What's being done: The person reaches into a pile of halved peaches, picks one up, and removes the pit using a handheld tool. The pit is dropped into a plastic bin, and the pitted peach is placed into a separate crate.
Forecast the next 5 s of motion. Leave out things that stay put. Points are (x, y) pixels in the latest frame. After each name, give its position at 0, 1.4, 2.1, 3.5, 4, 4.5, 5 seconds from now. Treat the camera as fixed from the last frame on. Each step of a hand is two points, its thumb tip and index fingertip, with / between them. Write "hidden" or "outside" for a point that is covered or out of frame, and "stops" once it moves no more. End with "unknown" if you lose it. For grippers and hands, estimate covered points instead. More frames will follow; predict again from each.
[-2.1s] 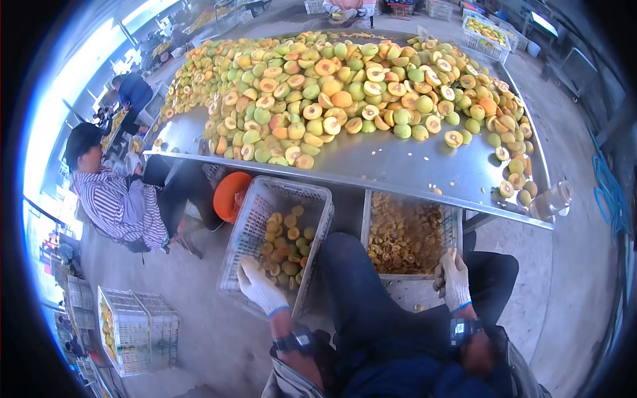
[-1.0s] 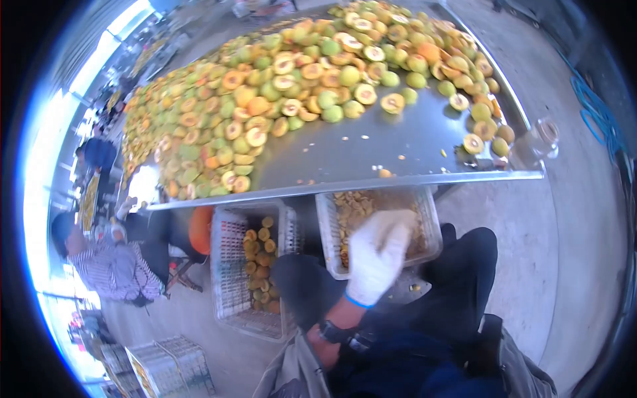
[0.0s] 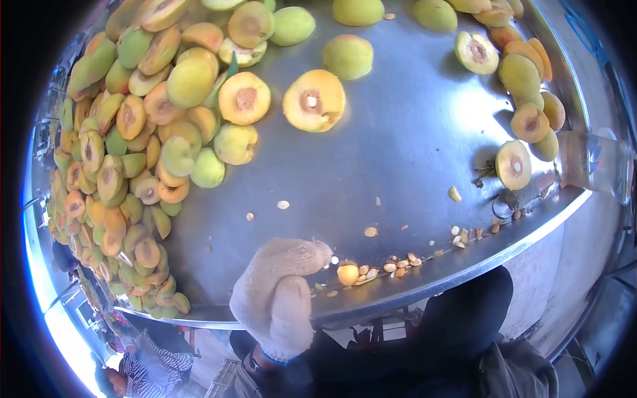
peach pitting tool: hidden (554, 232) outside (338, 84) (264, 27) hidden (548, 16)
bunch of peach halves: (124, 194) (124, 194) (141, 111) (259, 169) (258, 166) (286, 171) (276, 166)
left hand: (289, 273)/(307, 254) (121, 256)/(114, 257) (97, 182)/(96, 171) (135, 247)/(134, 216) (263, 318)/(228, 305) (269, 316)/(235, 302) (274, 312)/(241, 300)
right hand: (476, 290)/(470, 297) (586, 234)/(565, 221) outside (322, 110)/(334, 76) (254, 54)/(262, 10) unknown

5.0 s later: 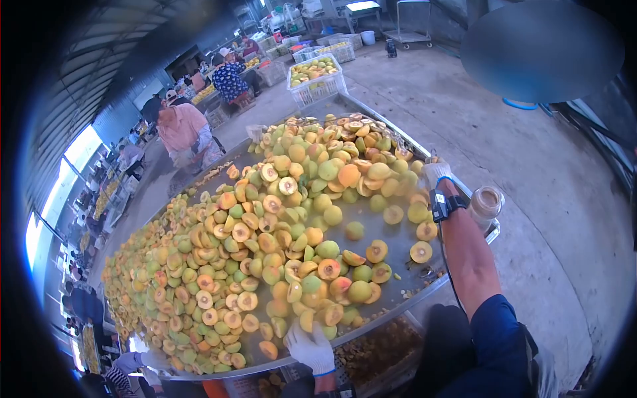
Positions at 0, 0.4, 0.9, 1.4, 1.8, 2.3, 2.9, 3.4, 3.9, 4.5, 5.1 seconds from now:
peach pitting tool: (434, 159) (424, 156) (430, 362) (368, 369) (361, 379) (352, 381) (355, 378) (353, 381) (358, 379) (366, 378) (365, 381)
yellow peach half: (308, 320) (305, 322) (300, 367) (352, 374) (348, 373) (350, 369) (344, 374) (344, 376) (346, 376) (356, 373) (356, 376)
left hand: (316, 324)/(301, 321) (311, 326)/(294, 321) (300, 375)/(302, 363) (341, 381)/(356, 373) (322, 380)/(345, 365) (321, 368)/(340, 358) (323, 372)/(336, 364) (321, 373)/(337, 365) (315, 375)/(339, 366) (328, 365)/(355, 363) (332, 364)/(361, 367)
right hand: (421, 166)/(423, 160) (413, 152)/(410, 153) (415, 377)/(418, 347) (355, 382)/(357, 365) (346, 383)/(344, 374) (345, 390)/(349, 373) (354, 386)/(364, 378) (349, 389)/(357, 376) (355, 386)/(366, 379) (365, 384)/(368, 379) (361, 386)/(363, 384)

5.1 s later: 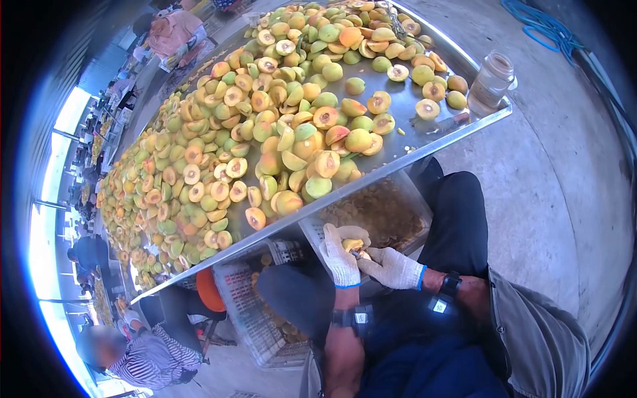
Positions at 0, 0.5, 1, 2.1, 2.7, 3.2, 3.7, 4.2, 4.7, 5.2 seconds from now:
peach pitting tool: (362, 256) (361, 255) (369, 231) (373, 241) (374, 242) (372, 241) (367, 243) (367, 253) (368, 256) (378, 229)
yellow peach half: (352, 246) (352, 245) (296, 253) hidden hidden hidden hidden hidden hidden hidden
yellow peach half: (289, 203) (289, 203) (289, 203) (280, 198) (341, 238) (358, 237) (356, 237) (356, 243) (361, 243) (247, 268)
left hand: (325, 226)/(358, 234) (325, 218)/(358, 239) (259, 248)/(286, 239) (279, 191)/(269, 191) (311, 236)/(336, 216) (339, 222)/(352, 217) (329, 224)/(351, 218) (329, 226)/(357, 227) (335, 223)/(367, 236) (234, 258)/(238, 251)
right hand: (357, 261)/(359, 261) (356, 259)/(365, 268) (367, 231)/(375, 255) (369, 250)/(375, 249) (375, 256)/(378, 255) (373, 250)/(376, 239) (368, 252)/(374, 241) (366, 263)/(369, 260) (366, 259)/(369, 277) (379, 233)/(380, 251)

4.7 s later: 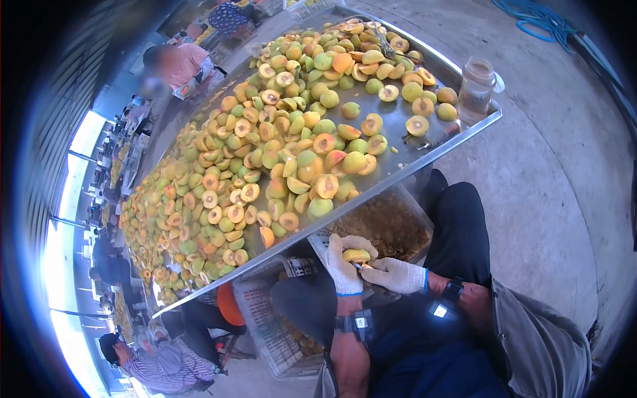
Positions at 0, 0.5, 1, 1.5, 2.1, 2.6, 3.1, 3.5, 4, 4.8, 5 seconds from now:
peach pitting tool: (364, 268) (372, 243) (368, 246) (363, 250) (374, 240) (366, 248) (360, 249) (358, 253) (353, 262) (358, 270) (360, 271)
yellow peach half: (356, 256) (255, 279) hidden hidden hidden hidden hidden hidden hidden hidden hidden
orange-red peach half: (267, 237) (267, 237) (265, 234) (265, 235) (339, 247) (349, 242) (344, 247) (345, 248) (343, 254) (348, 260) (351, 262)
left hand: (332, 238)/(362, 249) (245, 270)/(249, 264) (265, 226)/(260, 234) (275, 232)/(265, 226) (313, 246)/(336, 230) (329, 246)/(347, 229) (316, 248)/(337, 232) (320, 247)/(341, 236) (320, 250)/(338, 241) (316, 245)/(350, 249) (321, 243)/(356, 252)
right hand: (362, 270)/(367, 287) (372, 246)/(375, 263) (366, 251)/(371, 262) (361, 259)/(367, 265) (373, 249)/(375, 254) (366, 258)/(373, 253) (361, 257)/(373, 257) (357, 259)/(363, 255) (351, 268)/(359, 262) (355, 276)/(360, 281) (358, 276)/(363, 283)

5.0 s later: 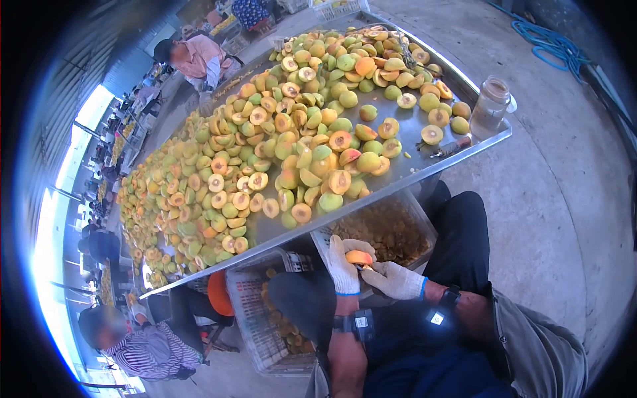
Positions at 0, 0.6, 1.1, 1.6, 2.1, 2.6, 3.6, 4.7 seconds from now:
peach pitting tool: (365, 269) (367, 266) (369, 268) (369, 272) (380, 248) (382, 240) (379, 243) (375, 248)
orange-red peach half: (359, 258) (358, 256) (361, 259) (363, 259) (346, 254) (246, 275) hidden hidden
yellow peach half: (302, 212) (302, 212) (302, 212) (302, 212) (302, 212) (302, 212) (299, 215) (362, 246)
left hand: (330, 236)/(363, 249) (328, 243)/(355, 243) (329, 244)/(358, 247) (336, 239)/(365, 248) (322, 247)/(340, 237) (231, 272)/(233, 263) (301, 210)/(295, 211) (348, 233)/(358, 228)
right hand: (363, 273)/(366, 281) (364, 271)/(368, 282) (367, 272)/(376, 288) (370, 272)/(385, 288) (384, 243)/(388, 266) (380, 241)/(383, 260) (376, 251)/(380, 264) (374, 255)/(380, 251)

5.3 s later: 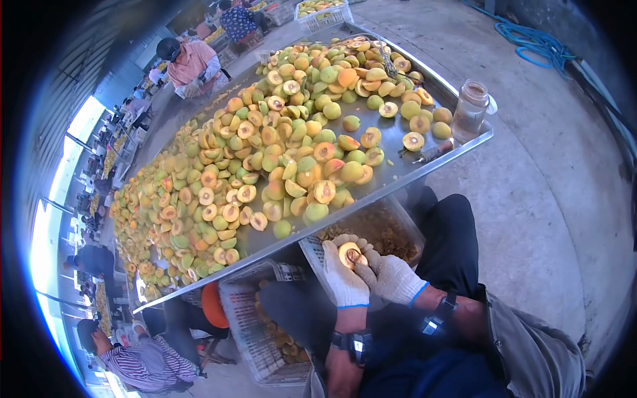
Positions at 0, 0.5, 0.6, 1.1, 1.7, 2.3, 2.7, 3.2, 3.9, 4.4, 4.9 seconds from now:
peach pitting tool: (359, 259) (355, 264) (355, 266) (358, 269) (361, 270) (362, 277) (364, 279) (364, 279) (369, 272) (371, 256) (375, 245)
yellow peach half: (349, 255) (345, 260) (344, 260) (348, 261) (352, 261) (358, 270) (361, 270) (364, 269) (362, 265) (315, 266) hidden
left hand: (326, 243)/(343, 241) (319, 250)/(342, 245) (318, 249)/(343, 247) (325, 247)/(351, 251) (330, 245)/(355, 250) (344, 244)/(366, 263) (339, 247)/(370, 262) (349, 242)/(372, 263) (348, 245)/(364, 260) (292, 251)/(312, 252) (244, 266)/(237, 261)
right hand: (359, 265)/(366, 260) (353, 271)/(359, 268) (353, 273)/(358, 270) (357, 274)/(360, 268) (360, 276)/(361, 280) (361, 280)/(376, 301) (366, 279)/(376, 297) (365, 281)/(377, 297) (367, 277)/(369, 279) (369, 262)/(374, 269) (384, 237)/(373, 257)

